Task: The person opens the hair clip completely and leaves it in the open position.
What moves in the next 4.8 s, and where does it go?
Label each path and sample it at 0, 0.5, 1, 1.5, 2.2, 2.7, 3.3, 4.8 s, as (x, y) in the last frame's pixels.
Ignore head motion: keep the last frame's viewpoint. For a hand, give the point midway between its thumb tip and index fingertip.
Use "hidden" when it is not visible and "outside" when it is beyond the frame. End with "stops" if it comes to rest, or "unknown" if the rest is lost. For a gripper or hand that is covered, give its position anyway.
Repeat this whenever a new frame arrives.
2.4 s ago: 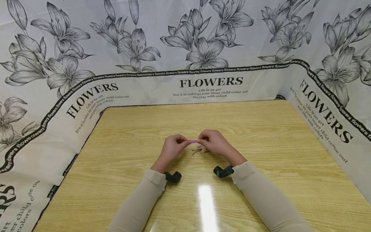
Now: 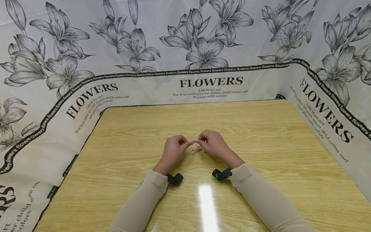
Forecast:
pink hair clip: (194, 141) (194, 141) (193, 141) (193, 141) (193, 141) (192, 142) (190, 146) (189, 150)
left hand: (196, 144) (196, 144) (195, 144) (196, 144) (195, 142) (194, 143) (192, 147) (191, 153)

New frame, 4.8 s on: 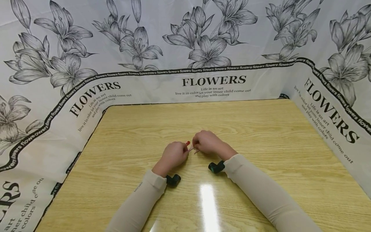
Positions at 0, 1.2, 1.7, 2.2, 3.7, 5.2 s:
left hand: (193, 152) (193, 152) (191, 151) (189, 149) (187, 148) (185, 146)
right hand: (201, 146) (201, 145) (199, 143) (198, 140) stops

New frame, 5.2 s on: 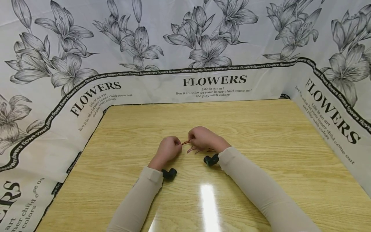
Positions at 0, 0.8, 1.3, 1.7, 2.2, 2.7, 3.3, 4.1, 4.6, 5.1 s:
red hair clip: (185, 142) (188, 138) (191, 137) (194, 136) (197, 136) stops
left hand: (186, 146) (189, 139) (193, 138) (195, 137) (198, 138) stops
right hand: (197, 141) (198, 138) (201, 137) (204, 137) (206, 137) stops

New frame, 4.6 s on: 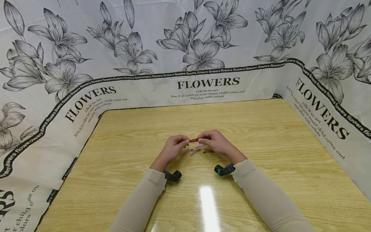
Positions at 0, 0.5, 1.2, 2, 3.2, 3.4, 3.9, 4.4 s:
red hair clip: (194, 140) (193, 140) (193, 141) (190, 140) (183, 142) (183, 143) (182, 146) (181, 149)
left hand: (196, 140) (195, 140) (194, 141) (192, 142) (184, 145) (184, 145) (184, 149) (183, 152)
right hand: (203, 140) (202, 140) (202, 140) (198, 137) (191, 140) (191, 140) (190, 143) (190, 145)

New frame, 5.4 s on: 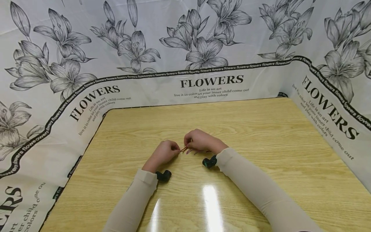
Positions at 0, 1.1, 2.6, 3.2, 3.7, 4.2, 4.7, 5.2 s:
left hand: (186, 151) (191, 146) (200, 144) (203, 144) (203, 144) (205, 147) stops
right hand: (192, 146) (197, 140) (208, 139) (211, 140) (212, 140) (213, 142) stops

